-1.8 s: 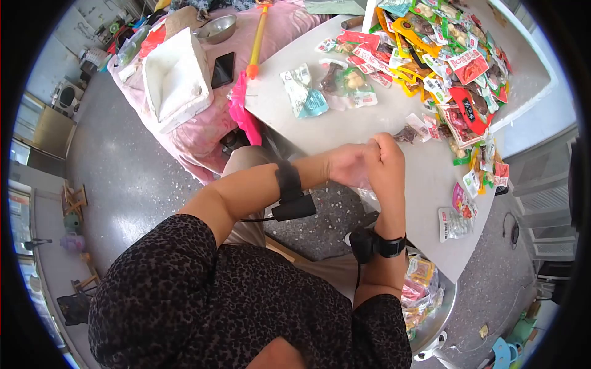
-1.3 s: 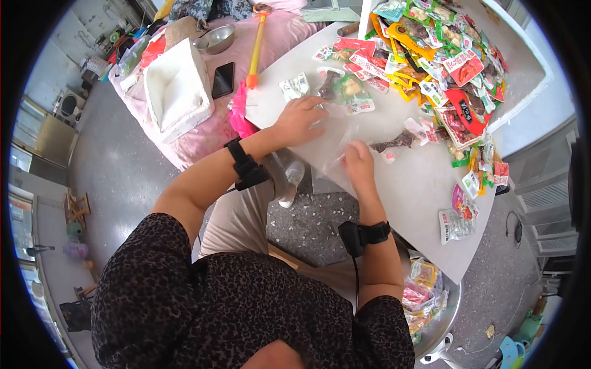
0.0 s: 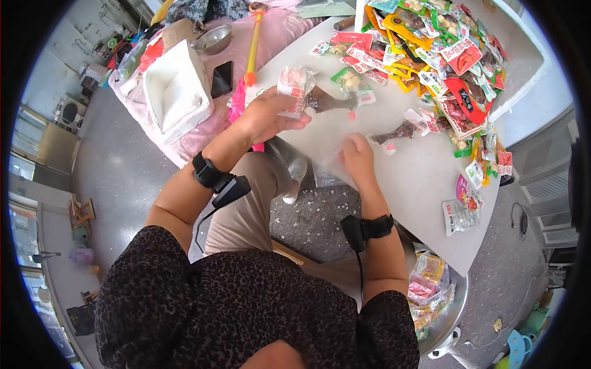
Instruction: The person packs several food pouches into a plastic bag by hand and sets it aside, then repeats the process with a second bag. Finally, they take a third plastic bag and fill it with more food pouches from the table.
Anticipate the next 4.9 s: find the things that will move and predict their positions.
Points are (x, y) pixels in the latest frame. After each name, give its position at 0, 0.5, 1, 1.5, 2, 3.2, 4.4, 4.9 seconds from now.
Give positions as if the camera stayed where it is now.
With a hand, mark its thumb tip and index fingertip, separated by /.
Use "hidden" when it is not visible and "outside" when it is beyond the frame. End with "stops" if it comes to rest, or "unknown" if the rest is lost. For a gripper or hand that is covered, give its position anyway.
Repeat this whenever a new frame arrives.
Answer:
clear plastic bag: (331, 159) (330, 162) (335, 170) (379, 143) (378, 146) (370, 127) (344, 128) (358, 153)
clear drumstick pouch with red label: (316, 98) (292, 128) (297, 143) (332, 144) (363, 157) (337, 147) (326, 137) (360, 156)
left hand: (292, 98)/(301, 92) (263, 127)/(276, 117) (269, 143)/(282, 134) (313, 144)/(324, 136) (349, 158)/(353, 158) (321, 158)/(330, 150) (300, 145)/(298, 139) (335, 132)/(317, 127)
right hand: (345, 140)/(342, 144) (345, 140)/(340, 141) (347, 141)/(344, 146) (358, 159)/(358, 157) (380, 155)/(384, 156) (354, 156)/(353, 155) (335, 164)/(334, 164) (376, 156)/(369, 161)

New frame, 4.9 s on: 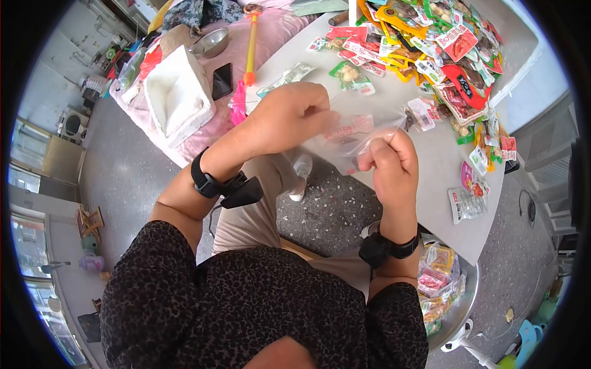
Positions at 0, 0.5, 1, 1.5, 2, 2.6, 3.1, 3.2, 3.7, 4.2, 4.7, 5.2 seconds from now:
clear plastic bag: (356, 140) (451, 167) (377, 151) (364, 167) (359, 162) (359, 161) (360, 174) (364, 172) (359, 166) (363, 169) (364, 171) (388, 166)
clear drumstick pouch with red label: (353, 138) (442, 171) (380, 158) (373, 172) (368, 170) (368, 170) (371, 179) (373, 177) (368, 175) (370, 176) (371, 178) (399, 172)
clear drumstick pouch with red label: (410, 118) (410, 118) (413, 114) (335, 112) (341, 123) (341, 123) (341, 123) (341, 123) (315, 142) (293, 142) (307, 156) (331, 159)
left hand: (332, 122)/(314, 118) (377, 141)/(380, 128) (386, 132)/(388, 126) (311, 106)/(314, 107) (293, 126)/(289, 136) (332, 151)/(324, 128) (322, 159)/(325, 164) (324, 152)/(328, 156) (300, 144)/(310, 143) (261, 137)/(265, 136) (283, 141)/(283, 139) (328, 142)/(329, 141)
right hand: (374, 142)/(367, 148) (471, 160)/(468, 164) (394, 137)/(394, 139) (359, 141)/(362, 144) (361, 137)/(365, 139) (360, 136)/(363, 138) (348, 148)/(351, 151) (348, 150)/(350, 153) (354, 143)/(357, 146) (354, 141)/(358, 143) (354, 141)/(358, 144) (347, 151)/(350, 150)

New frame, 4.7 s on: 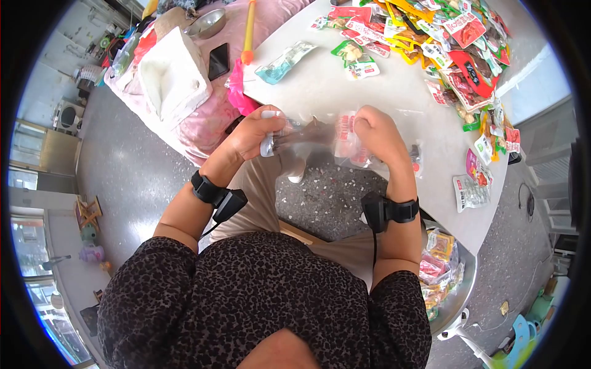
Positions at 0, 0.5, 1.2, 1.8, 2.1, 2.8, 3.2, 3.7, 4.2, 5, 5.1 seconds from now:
clear plastic bag: (369, 153) (395, 149) (402, 146) (415, 141) (417, 138) (415, 136) (409, 136) stops
clear drumstick pouch with red label: (377, 161) (406, 156) (407, 159) (422, 153) (421, 149) (419, 146) (416, 146) (414, 145) (417, 146) stops
clear drumstick pouch with red label: (314, 135) (340, 139) (416, 138) (440, 129) (440, 119) (433, 115) (411, 117) (403, 115) (409, 121) stops
clear drumstick pouch with red label: (439, 93) (439, 93) (439, 93) (439, 93) (439, 93) (413, 77) (331, 108) (329, 111) (325, 127) (324, 121) (325, 122)
left hand: (283, 121)/(283, 118) (331, 122)/(333, 121) (353, 134)/(352, 123) (373, 88)/(372, 88) (421, 90)/(424, 88) (397, 54)/(397, 55) (308, 143)/(315, 138) (335, 86)/(332, 71) (318, 94)/(305, 93) (291, 104)/(280, 109) (290, 105)/(281, 110)
right hand: (359, 122)/(363, 125) (352, 131)/(355, 130) (352, 125)/(352, 125) (370, 127)/(372, 130) (367, 125)/(370, 128) (368, 127)/(371, 129) (367, 125)/(370, 127) (366, 125)/(371, 126) (369, 124)/(373, 126) (367, 119)/(372, 122) (366, 118)/(370, 120)

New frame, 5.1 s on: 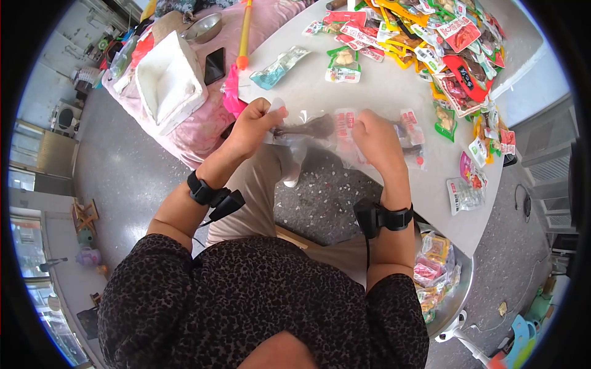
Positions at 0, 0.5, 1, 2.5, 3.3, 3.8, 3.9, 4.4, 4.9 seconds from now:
clear plastic bag: (399, 143) (400, 143) (409, 145) (369, 143) (362, 149) (348, 155) (349, 155) (347, 153) (358, 152)
clear drumstick pouch with red label: (401, 129) (408, 127) (413, 124) hidden hidden hidden hidden hidden hidden
clear drumstick pouch with red label: (318, 127) (351, 146) (407, 152) (369, 145) (361, 142) (345, 150) (346, 151) (344, 145) (356, 144)
left hand: (283, 111)/(275, 116) (333, 139)/(333, 141) (368, 140)/(369, 138) (338, 145)/(341, 141) (339, 161)/(347, 161) (314, 161)/(327, 149) (317, 162)/(325, 145) (320, 188)/(331, 179) (338, 168)/(348, 161)
right hand: (358, 123)/(362, 125) (353, 128)/(359, 130) (366, 122)/(371, 124) (335, 175)/(337, 171) (366, 183)/(370, 181) (352, 193)/(384, 179) (346, 196)/(370, 175) (368, 168)/(372, 169) (368, 169)/(370, 173)

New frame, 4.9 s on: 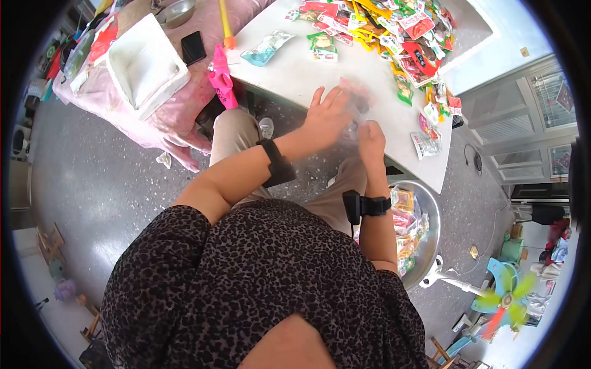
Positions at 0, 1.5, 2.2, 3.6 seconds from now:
clear plastic bag: (354, 111) (348, 108) (355, 110) (366, 103)
left hand: (339, 124)/(347, 118) (329, 142)/(342, 128) (330, 122)/(339, 114) (354, 119)/(360, 81)
right hand: (361, 123)/(362, 127) (357, 138)/(359, 132) (380, 120)/(378, 119) (377, 89)/(381, 86)

